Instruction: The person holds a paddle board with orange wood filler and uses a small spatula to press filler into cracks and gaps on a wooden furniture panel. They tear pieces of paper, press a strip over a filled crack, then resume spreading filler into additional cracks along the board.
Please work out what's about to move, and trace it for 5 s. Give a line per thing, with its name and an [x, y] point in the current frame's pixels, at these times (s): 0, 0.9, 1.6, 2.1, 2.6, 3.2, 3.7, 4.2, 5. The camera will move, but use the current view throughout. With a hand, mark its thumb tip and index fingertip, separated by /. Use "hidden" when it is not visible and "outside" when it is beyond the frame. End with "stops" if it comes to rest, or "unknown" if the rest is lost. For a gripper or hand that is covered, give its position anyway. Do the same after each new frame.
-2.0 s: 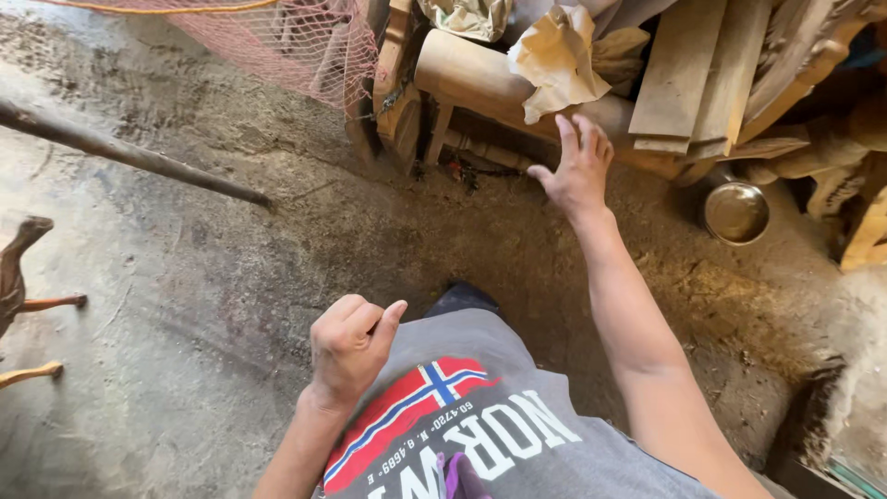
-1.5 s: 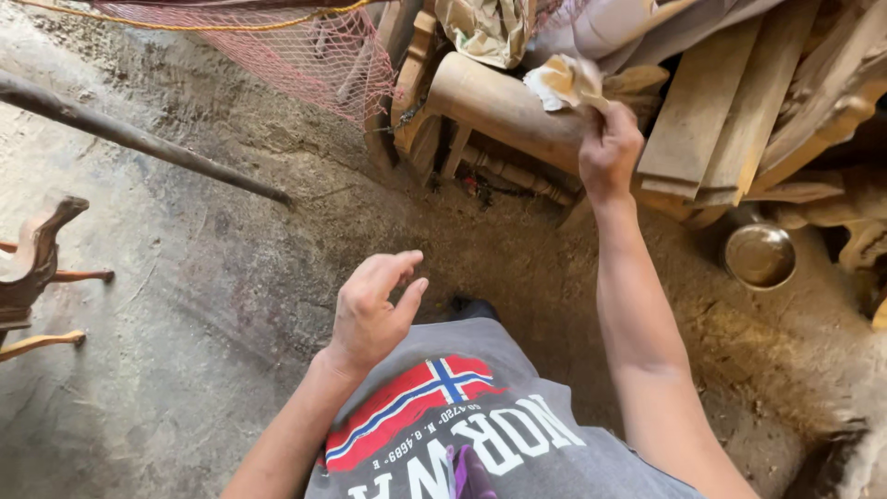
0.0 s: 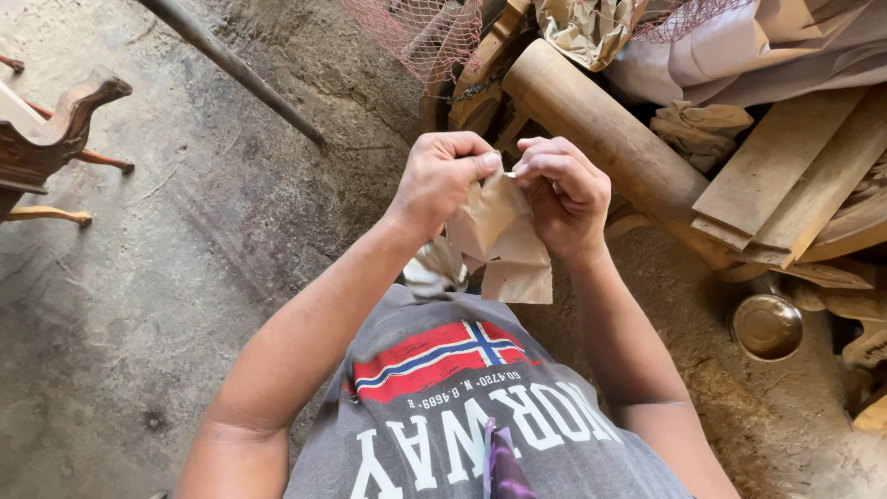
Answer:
crumpled brown paper sheet: [492, 236] [488, 207] [501, 204] [567, 196] hidden hidden hidden hidden hidden
short torn paper strip: hidden hidden hidden hidden [375, 198] [259, 235] [8, 275] outside outside
left hand: [498, 158]/[499, 169] [484, 141]/[478, 149] [495, 195]/[488, 197] [445, 139]/[449, 142] [377, 192]/[368, 173] [292, 229]/[227, 199] [54, 296]/[11, 299] outside [11, 298]/[17, 294]
right hand: [521, 169]/[523, 168] [509, 189]/[522, 157] [508, 200]/[506, 181] [640, 156]/[636, 147] unknown

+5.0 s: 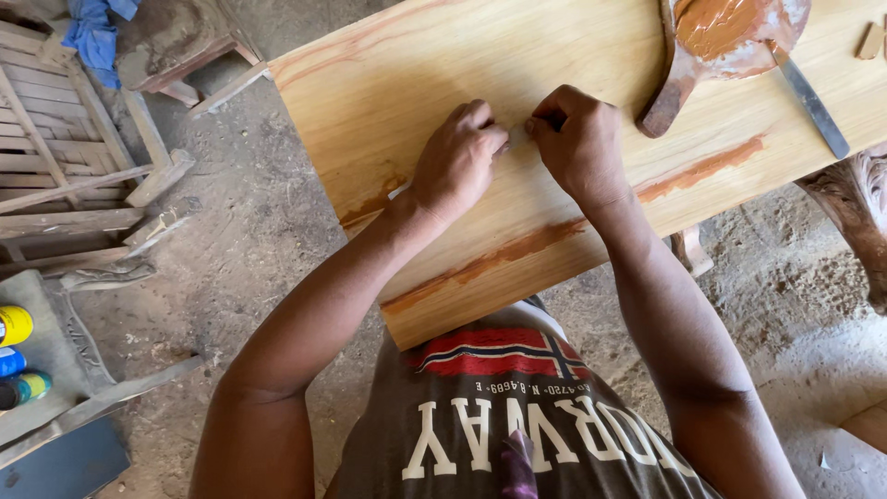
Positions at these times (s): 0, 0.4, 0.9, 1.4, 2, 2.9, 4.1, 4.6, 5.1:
short torn paper strip: [517, 134] [516, 137] [526, 129] [493, 142] [511, 132] [511, 132] [511, 132] [511, 132] hidden
left hand: [494, 143]/[497, 150] [506, 143]/[504, 153] [519, 170]/[506, 131] [499, 190]/[479, 121] [441, 228]/[432, 196] [507, 248]/[494, 179] [394, 240]/[374, 193] [436, 312]/[423, 310] [424, 448]/[421, 447]
right hand: [531, 121]/[543, 112] [536, 171]/[537, 123] [526, 174]/[538, 121] [504, 193]/[514, 126] [473, 238]/[469, 173] [579, 172]/[579, 114] [495, 245]/[499, 188] [485, 338]/[494, 322] outside

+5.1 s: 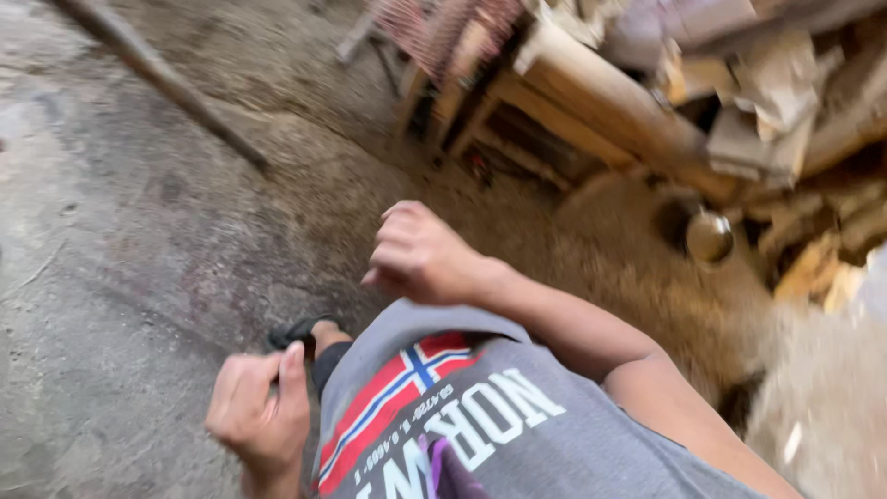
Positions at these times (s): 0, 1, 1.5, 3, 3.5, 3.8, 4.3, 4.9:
crumpled brown paper sheet: [776, 80] [776, 80] [720, 66] [709, 50] [709, 50] [709, 50] hidden hidden
tapered torn paper strip: hidden hidden hidden [709, 92] [614, 101] [537, 157] [352, 383] [130, 479]
left hand: [296, 339]/[288, 349] [422, 309]/[417, 308] [598, 230]/[594, 217] [705, 112]/[692, 100] [583, 136]/[572, 140] [472, 221]/[479, 211] [365, 393]/[363, 393] outside
right hand: [375, 283]/[386, 272] [701, 139]/[722, 130] [706, 69]/[718, 75] [724, 91]/[723, 91] [614, 98]/[612, 99] [531, 177]/[531, 173] [388, 368]/[384, 359] [94, 462]/[80, 467]

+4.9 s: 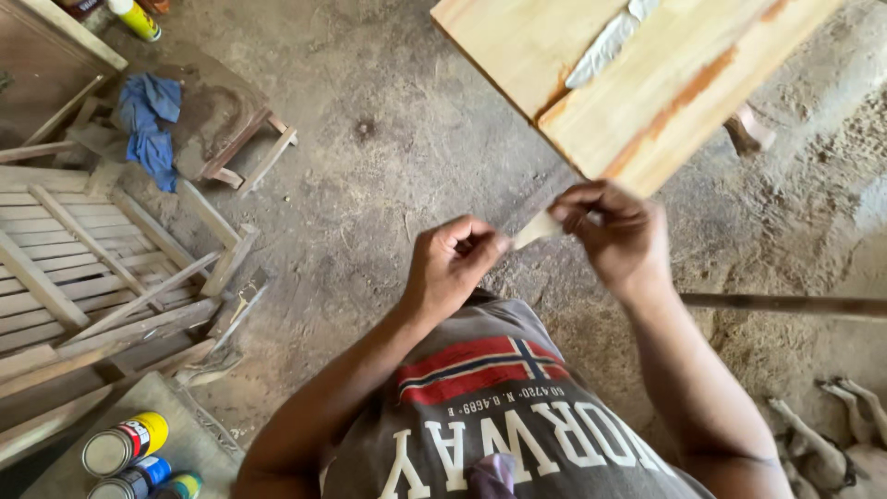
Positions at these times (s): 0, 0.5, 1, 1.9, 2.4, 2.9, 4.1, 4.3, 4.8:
tapered torn paper strip: [536, 229] [542, 125] [560, 129] [546, 125] [555, 131] [562, 129] [548, 91] stops
tiny brown paper scrap: hidden hidden hidden hidden hidden hidden [470, 183] [455, 191] [483, 230]
left hand: [497, 239]/[499, 240] [499, 173]/[519, 148] [538, 197]/[533, 153] [533, 170]/[530, 163] [541, 188]/[547, 180] [543, 193]/[549, 184] [466, 127]/[499, 177] [450, 142]/[486, 195] [469, 236]/[478, 237]
right hand: [559, 210]/[561, 202] [555, 137]/[561, 133] [579, 155]/[590, 145] [571, 154]/[572, 154] [565, 162]/[572, 164] [578, 169]/[585, 155] [481, 210]/[508, 182] [454, 207]/[476, 179] [478, 238]/[488, 233]

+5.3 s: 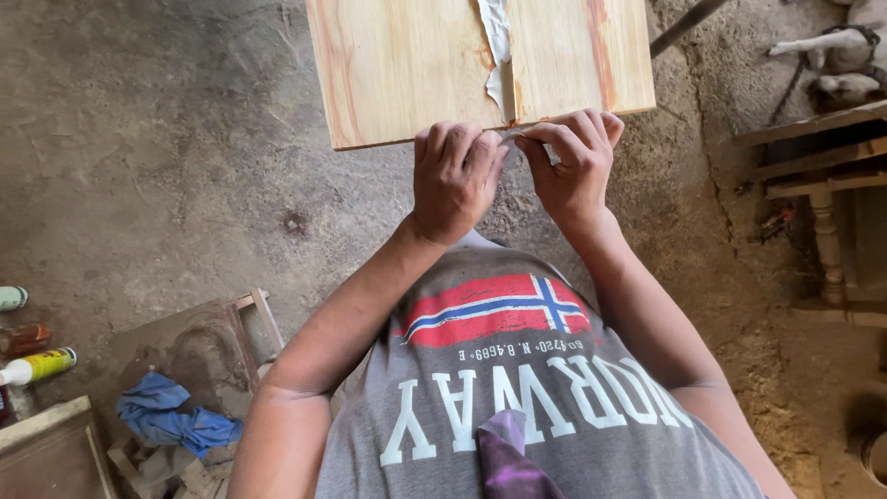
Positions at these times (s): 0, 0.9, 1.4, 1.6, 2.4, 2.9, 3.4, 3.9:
left hand: [503, 152]/[495, 138] [493, 148]/[504, 133] [492, 150]/[507, 122] [492, 150]/[504, 123] [492, 143]/[500, 120] [504, 145]/[503, 105] [521, 125]/[502, 53] [523, 130]/[514, 63]
right hand: [522, 137]/[528, 136] [526, 133]/[534, 131] [520, 134]/[513, 125] [518, 136]/[513, 127] [501, 131]/[532, 111] [521, 150]/[517, 130] [543, 183]/[542, 163] [592, 205]/[601, 185]

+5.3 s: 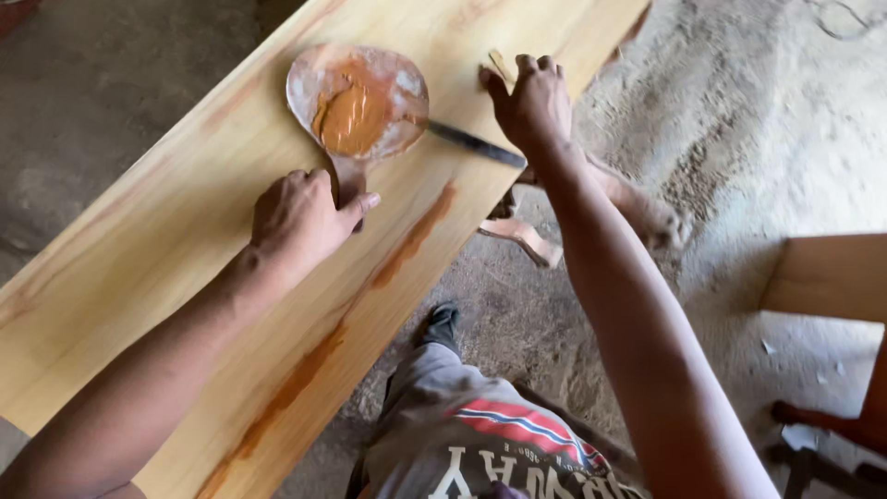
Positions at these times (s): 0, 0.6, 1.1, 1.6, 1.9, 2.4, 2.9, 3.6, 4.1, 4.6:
wooden paddle with orange filler: [356, 105] [315, 140] [302, 149] [332, 125] [457, 121] [438, 142] [518, 28] [551, 4] outside outside
thin metal spatula: [468, 141] [468, 141] [429, 152] [619, 69] [739, 98] [725, 37] outside outside stops
left hand: [374, 201]/[325, 196] [330, 222]/[304, 221] [307, 231]/[268, 227] [357, 216]/[336, 217] [482, 210]/[470, 207] [489, 212]/[474, 218] [558, 98]/[542, 109] [607, 58]/[600, 68] [637, 3]/[629, 11] [610, 2]/[601, 7]
right hand: [487, 77]/[520, 66] [464, 104]/[459, 82] [408, 190]/[430, 167] [558, 130]/[563, 133] [685, 143]/[689, 151] [684, 78]/[687, 86] outside outside outside outside

